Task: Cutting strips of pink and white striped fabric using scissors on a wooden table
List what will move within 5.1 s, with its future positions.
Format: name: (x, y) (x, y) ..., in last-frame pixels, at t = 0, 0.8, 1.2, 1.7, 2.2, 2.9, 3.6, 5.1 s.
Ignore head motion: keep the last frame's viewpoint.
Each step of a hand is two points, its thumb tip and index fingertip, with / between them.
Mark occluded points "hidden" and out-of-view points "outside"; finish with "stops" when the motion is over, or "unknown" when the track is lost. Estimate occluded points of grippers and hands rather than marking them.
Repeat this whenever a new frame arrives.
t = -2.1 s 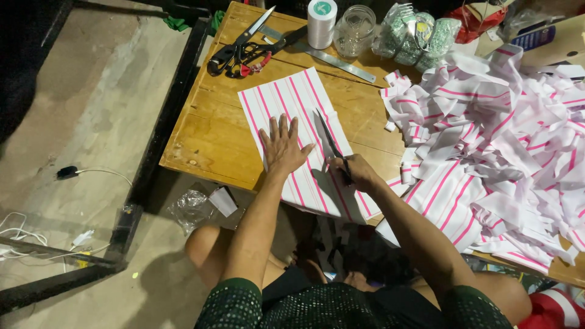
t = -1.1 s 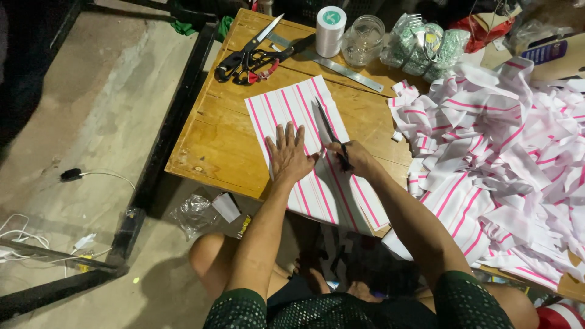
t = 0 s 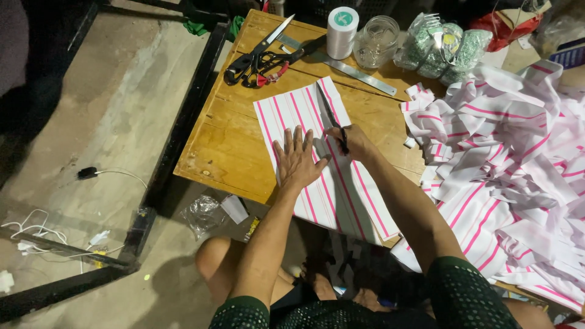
black tailor's scissors: (336, 125) (337, 139) (328, 188) (310, 157) (330, 176) (384, 197) (375, 218) (403, 260)
pink-striped white fabric panel: (317, 154) (317, 154) (317, 154) (317, 154) (325, 161) (325, 147) (324, 140) (327, 147)
narrow pink-striped fabric strip: hidden (355, 155) (355, 155) (396, 143) hidden hidden hidden hidden
left hand: (326, 161)/(310, 131) (317, 146)/(302, 126) (323, 143)/(318, 123) (403, 118)/(403, 118) (325, 121)/(328, 109) (329, 126)/(320, 103) (333, 97)/(321, 70) (363, 210)/(346, 180)
right hand: (325, 128)/(335, 138) (336, 150)/(336, 153) (336, 208)/(339, 200) (335, 189)/(339, 191) (344, 189)/(345, 189) (381, 222)/(388, 224) (371, 244)/(394, 251) (398, 279)/(408, 288)

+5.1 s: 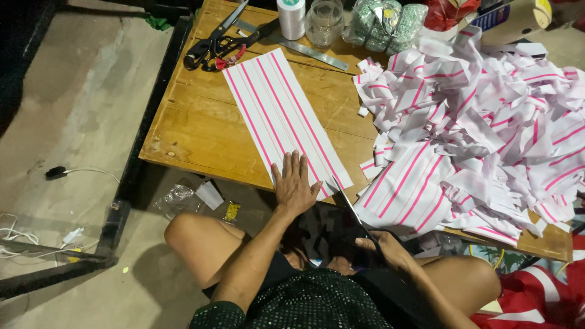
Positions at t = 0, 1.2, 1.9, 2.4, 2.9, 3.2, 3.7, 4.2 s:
black tailor's scissors: (360, 223) (349, 208) (341, 199) (337, 192) (335, 187) (333, 186) (328, 181) (323, 170)
left hand: (321, 181)/(303, 155) (323, 186)/(305, 158) (324, 189)/(306, 158) (324, 189)/(309, 159) (323, 190)/(310, 160) (323, 191)/(310, 160) (319, 193)/(309, 162) (308, 203)/(308, 163)
right hand: (356, 240)/(366, 248) (344, 226)/(355, 237) (329, 215)/(341, 226) (326, 207)/(338, 218) (322, 200)/(333, 211) (327, 199)/(336, 210) (318, 193)/(327, 203) (318, 181)/(327, 191)

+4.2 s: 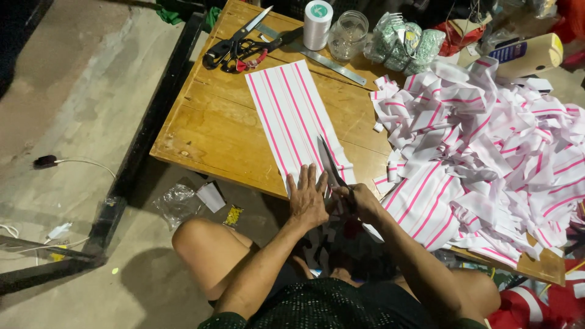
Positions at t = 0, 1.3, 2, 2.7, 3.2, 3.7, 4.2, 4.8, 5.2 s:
black tailor's scissors: (340, 180) (329, 147) (324, 139) (320, 128) (318, 119) (314, 109) (311, 103) (309, 98) (341, 127)
left hand: (323, 212)/(325, 172) (334, 203)/(323, 183) (325, 178)/(317, 156) (294, 123)/(280, 100) stops
right hand: (334, 190)/(341, 202) (320, 152)/(330, 163) (316, 147)/(322, 155) (314, 135)/(322, 149) (309, 129)/(318, 142) (307, 113)/(312, 126) (303, 105)/(310, 118) (301, 101)/(309, 110) (335, 140)/(346, 150)

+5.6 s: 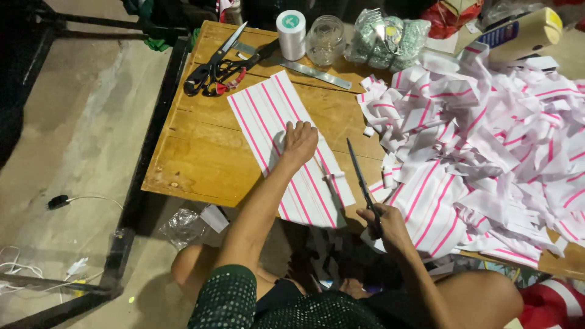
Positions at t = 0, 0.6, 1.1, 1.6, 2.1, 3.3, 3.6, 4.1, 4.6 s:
black tailor's scissors: (365, 190) (385, 217) (356, 239) (372, 257) (356, 245) (350, 239) (349, 238) (344, 232) (339, 228)
pink-striped white fabric panel: (285, 154) (285, 154) (291, 154) (292, 142) (270, 170) stops
left hand: (311, 141)/(311, 134) (354, 111)/(363, 96) (301, 139)/(288, 116) (299, 149)/(287, 127) (313, 198)/(296, 176) (317, 209)/(298, 185) (318, 211)/(298, 187) (320, 215)/(299, 189) (323, 221)/(302, 194)
right hand: (356, 211)/(367, 222) (378, 245)/(400, 257) (356, 267)/(370, 275) (374, 284)/(378, 290) (353, 266)/(366, 272) (344, 257)/(355, 266) (347, 262)/(356, 268) (343, 256)/(351, 265) (332, 250)/(342, 258)

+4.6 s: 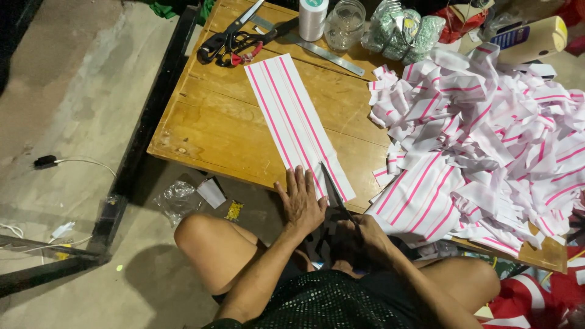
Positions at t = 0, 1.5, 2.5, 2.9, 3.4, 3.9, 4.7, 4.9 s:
black tailor's scissors: (342, 206) (330, 178) (318, 150) (311, 140) (311, 142) (312, 143) (310, 132) (307, 125)
left hand: (327, 197)/(309, 170) (317, 217)/(311, 181) (318, 213)/(310, 193) (312, 209)/(309, 188) (311, 177)/(302, 156) (288, 129)/(276, 108) stops
right hand: (334, 225)/(341, 234) (321, 188)/(329, 198) (309, 156)/(317, 168) (304, 152)/(312, 162) (301, 147)/(309, 156) (302, 147)/(311, 158) (300, 136)/(310, 147) (298, 133)/(309, 145)

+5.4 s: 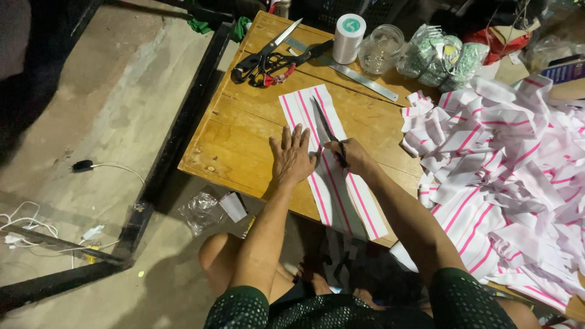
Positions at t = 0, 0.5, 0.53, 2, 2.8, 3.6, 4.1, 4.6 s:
black tailor's scissors: (334, 140) (331, 132) (331, 132) (360, 178) (397, 230) (394, 240) (390, 244) (398, 271)
pink-striped white fabric panel: (321, 164) (321, 164) (321, 164) (321, 164) (329, 161) (332, 146) stops
left hand: (315, 156)/(308, 130) (314, 155)/(308, 130) (314, 156)/(308, 130) (321, 149)/(318, 128) (350, 172)/(344, 144) (308, 101)/(299, 100) (339, 141)/(325, 115) (357, 219)/(354, 206)
right hand: (325, 143)/(333, 153) (323, 136)/(330, 145) (323, 136)/(330, 145) (353, 189)/(361, 201) (390, 256)/(397, 265) (394, 271)/(411, 281) (390, 274)/(398, 282) (399, 295)/(410, 305)

